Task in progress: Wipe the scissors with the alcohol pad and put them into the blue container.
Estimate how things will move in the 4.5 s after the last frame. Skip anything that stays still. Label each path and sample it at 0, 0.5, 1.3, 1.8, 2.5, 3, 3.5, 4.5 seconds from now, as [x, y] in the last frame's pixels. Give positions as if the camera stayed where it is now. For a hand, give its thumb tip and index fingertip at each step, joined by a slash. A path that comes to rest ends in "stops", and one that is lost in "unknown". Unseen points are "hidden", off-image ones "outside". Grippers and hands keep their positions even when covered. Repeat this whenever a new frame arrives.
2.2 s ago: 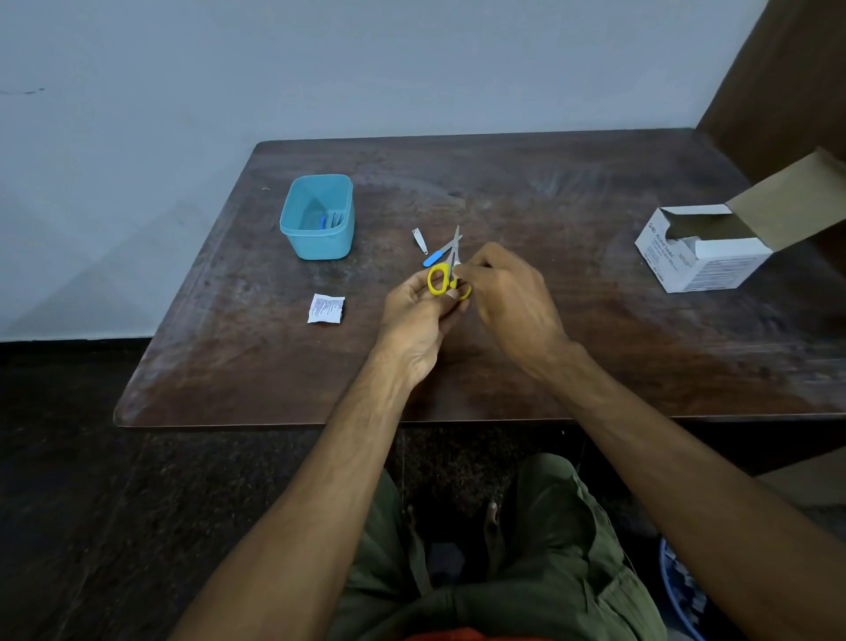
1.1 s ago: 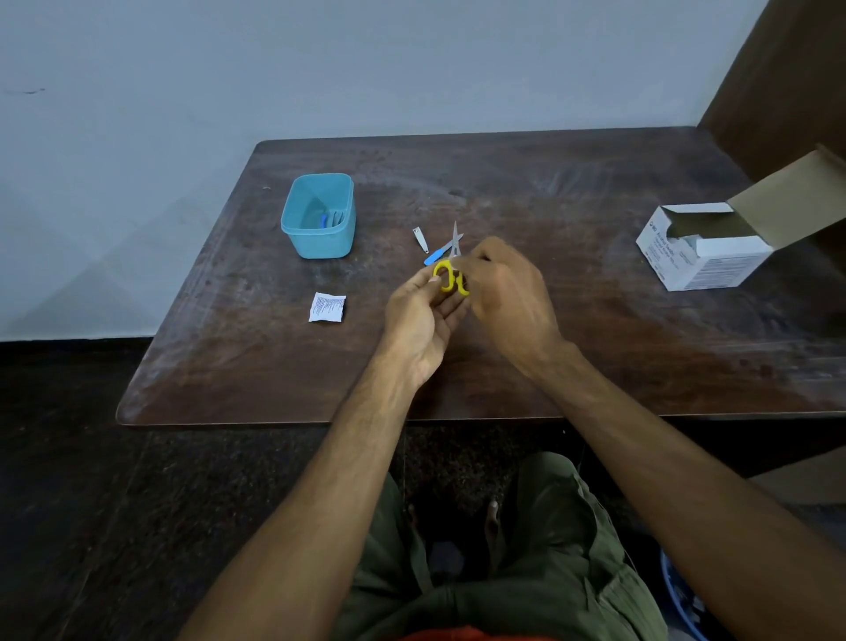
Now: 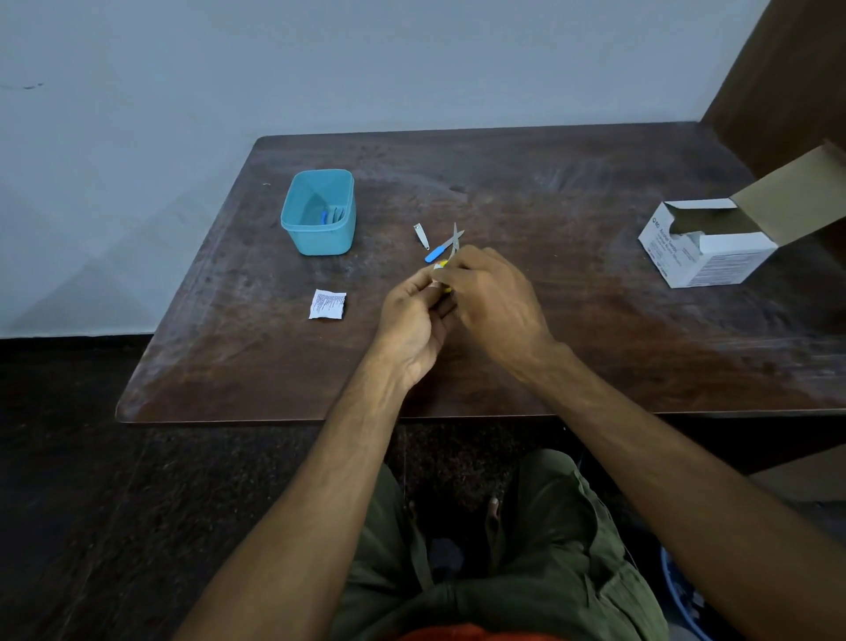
yellow-handled scissors: [451, 258] [442, 259] [434, 260] [437, 255] [447, 261] [451, 276] [449, 262] [445, 266]
white alcohol pad: [435, 279] [447, 270] [454, 274] [461, 262] [440, 257] [452, 233] [457, 240] [447, 257]
left hand: [442, 289]/[463, 267] [433, 272]/[450, 262] [422, 274]/[440, 259] [430, 271]/[445, 256] [442, 284]/[455, 269] [436, 285]/[457, 276] [437, 279]/[450, 268] [433, 279]/[449, 269]
right hand: [460, 296]/[441, 282] [477, 299]/[458, 287] [470, 290]/[450, 282] [482, 266]/[459, 259] [455, 282]/[452, 274] [477, 260]/[471, 251] [477, 246]/[455, 232] [462, 265]/[447, 257]

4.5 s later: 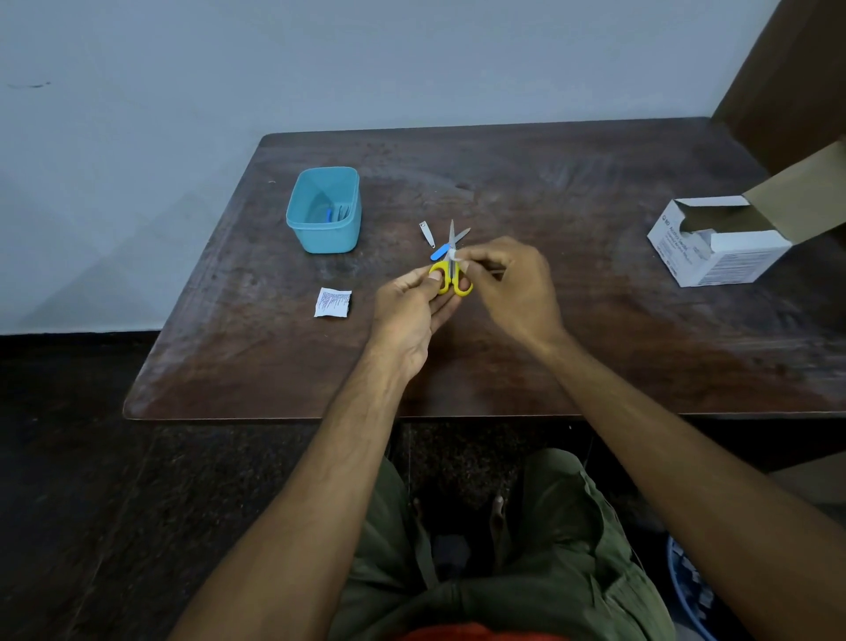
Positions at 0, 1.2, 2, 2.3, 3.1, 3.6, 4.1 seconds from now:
yellow-handled scissors: [451, 264] [442, 257] [436, 256] [427, 256] [331, 196] [340, 210] hidden
white alcohol pad: [453, 255] hidden [467, 267] [444, 268] [438, 264] [444, 268] [458, 261]
left hand: [439, 277]/[455, 267] [437, 275]/[451, 262] [424, 266]/[431, 262] [426, 264]/[425, 260] [345, 207]/[325, 212] [334, 209]/[315, 205] [361, 176]/[347, 184]
right hand: [468, 263]/[453, 255] [453, 286]/[443, 273] [480, 263]/[474, 258] [451, 262]/[442, 260] [447, 258]/[439, 257] [450, 263]/[443, 262] [462, 254]/[457, 251]

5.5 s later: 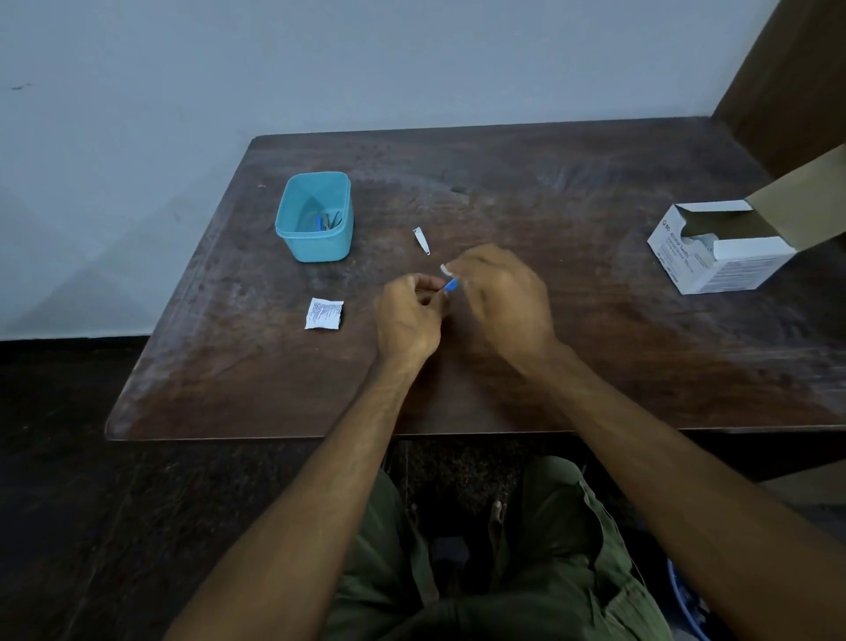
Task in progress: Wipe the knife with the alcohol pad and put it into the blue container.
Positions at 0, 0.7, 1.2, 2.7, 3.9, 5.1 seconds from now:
white alcohol pad: [446, 270] [443, 268] [475, 253] [469, 265] [446, 268] [441, 268]
small blue-handled knife: [455, 283] [443, 281] [451, 270] [465, 268] [452, 251] [451, 254]
left hand: [446, 291]/[446, 289] [433, 286]/[433, 280] [427, 285]/[432, 279] [453, 294]/[458, 292] [455, 284]/[462, 277] [451, 287]/[457, 281]
right hand: [460, 278]/[448, 269] [467, 292]/[452, 278] [498, 267]/[483, 253] [493, 273]/[469, 265] [471, 285]/[454, 277] [454, 296]/[448, 285]

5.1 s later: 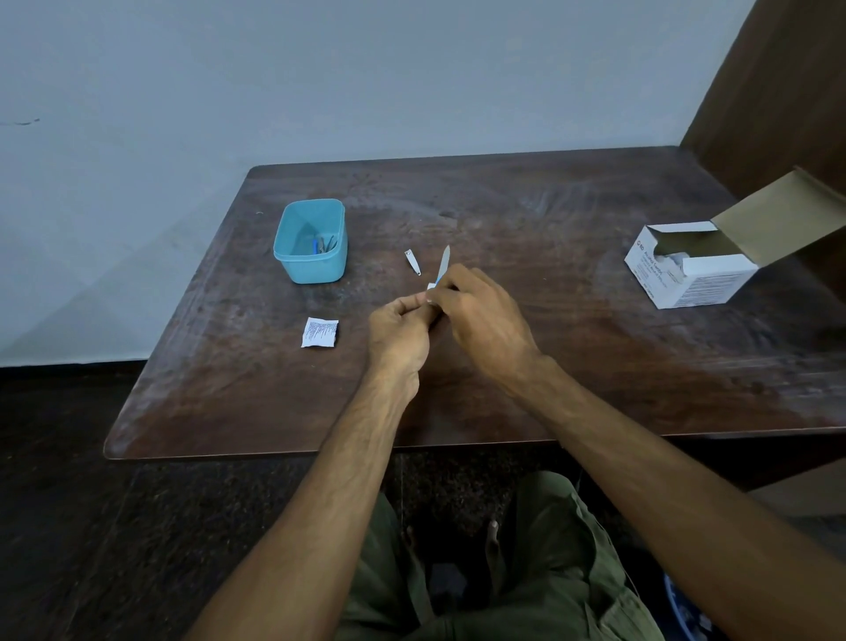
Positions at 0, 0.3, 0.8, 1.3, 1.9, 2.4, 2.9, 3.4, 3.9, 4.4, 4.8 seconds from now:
white alcohol pad: [431, 287] [429, 294] [437, 285] [455, 258] [444, 266] [447, 272] [448, 278] [444, 284] [440, 290] stops
small blue-handled knife: [440, 274] [438, 277] [443, 282] [440, 282] [440, 286] [444, 288] [444, 296] [434, 301] [440, 294] [436, 298] [435, 304]
left hand: [441, 304]/[446, 298] [436, 309]/[442, 302] [440, 311]/[445, 305] [431, 312]/[436, 306] [434, 308]/[442, 303] [433, 306]/[441, 306] [435, 318]/[441, 317] [430, 306]/[430, 311] [425, 305]/[427, 306] [432, 302]/[436, 305] [426, 311]/[434, 309]
right hand: [444, 312]/[438, 302] [442, 320]/[435, 305] [462, 302]/[446, 298] [475, 272]/[464, 259] [472, 293]/[452, 277] [468, 297]/[454, 271] [473, 294]/[453, 273] [462, 311]/[446, 296] [480, 299]/[463, 284] [453, 306]/[443, 294] [457, 312]/[446, 300]

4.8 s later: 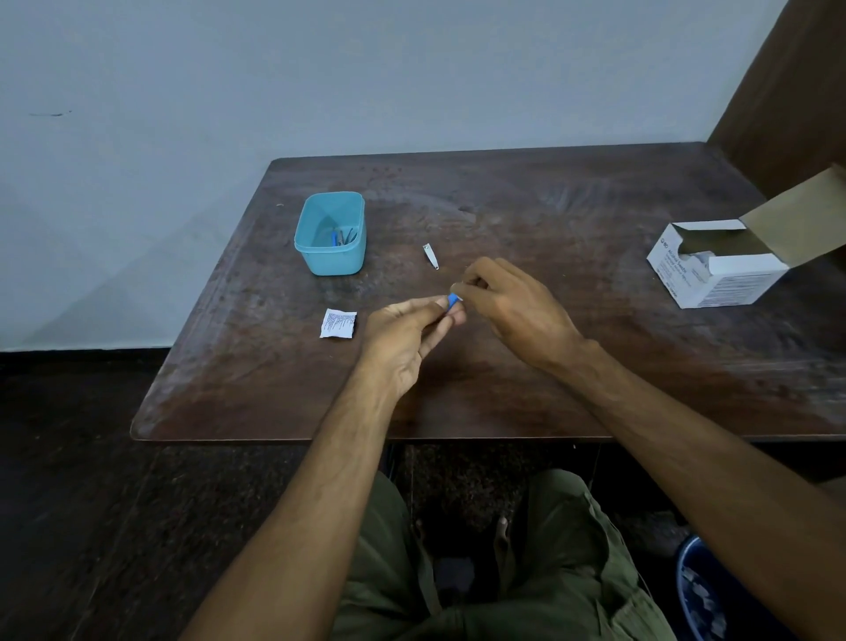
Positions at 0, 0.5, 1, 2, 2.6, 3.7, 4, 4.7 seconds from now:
white alcohol pad: [456, 286] [458, 282] [456, 280] [454, 275] [488, 258] [457, 295] [454, 291] [449, 290]
small blue-handled knife: [455, 297] [458, 292] [458, 280] [455, 291] [453, 286] [452, 281] [448, 283] [443, 280]
right hand: [477, 307]/[466, 295] [477, 297]/[464, 284] [472, 306]/[453, 294] [479, 289]/[462, 276] [508, 263]/[489, 248] [458, 296]/[451, 292] [454, 293]/[452, 295] [449, 291]/[446, 292]

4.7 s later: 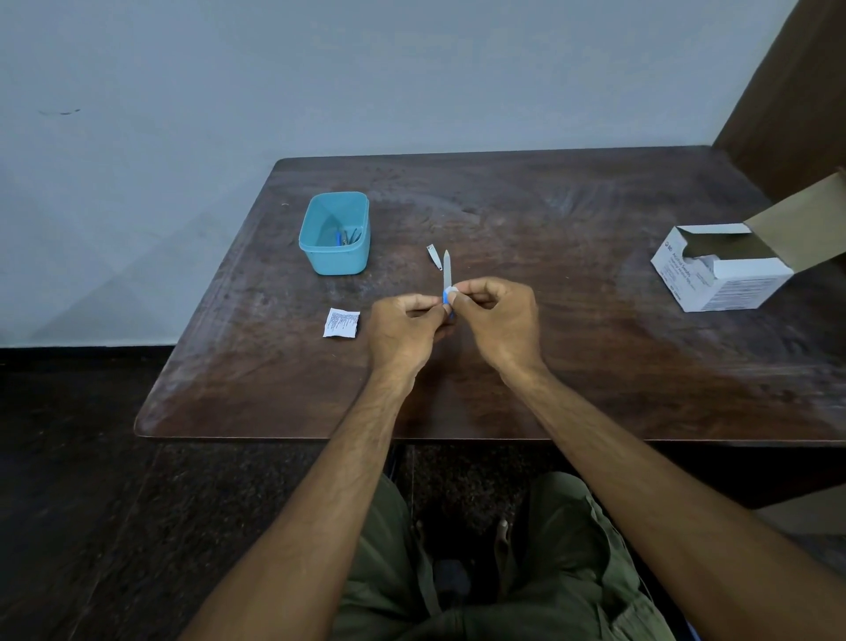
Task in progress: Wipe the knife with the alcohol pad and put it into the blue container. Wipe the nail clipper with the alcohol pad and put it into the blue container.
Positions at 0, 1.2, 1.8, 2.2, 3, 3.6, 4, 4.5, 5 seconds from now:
white alcohol pad: [452, 291] [447, 273] [451, 282] [453, 280] [470, 283] [484, 285] [481, 274] [449, 261] [435, 265]
small blue-handled knife: [447, 280] [332, 231] hidden hidden [330, 238] stops
silver nail clipper: [435, 256] [435, 256] [435, 256] [435, 256] [435, 247] [442, 261] [459, 277] [446, 275] [440, 281]
left hand: [447, 308]/[450, 303] [325, 227]/[306, 220] [334, 230]/[307, 208] [336, 233]/[309, 212] [447, 241]/[423, 246] [444, 249]/[441, 248] [455, 269]/[463, 265] [442, 266]/[453, 262] [440, 266]/[445, 255]
right hand: [452, 292]/[449, 293] [446, 271]/[446, 273] [452, 280]/[451, 281] [453, 279]/[453, 280] [469, 278]/[469, 278] [486, 280]/[484, 279] [484, 272]/[481, 265] [462, 269]/[447, 258] [448, 270]/[435, 263]

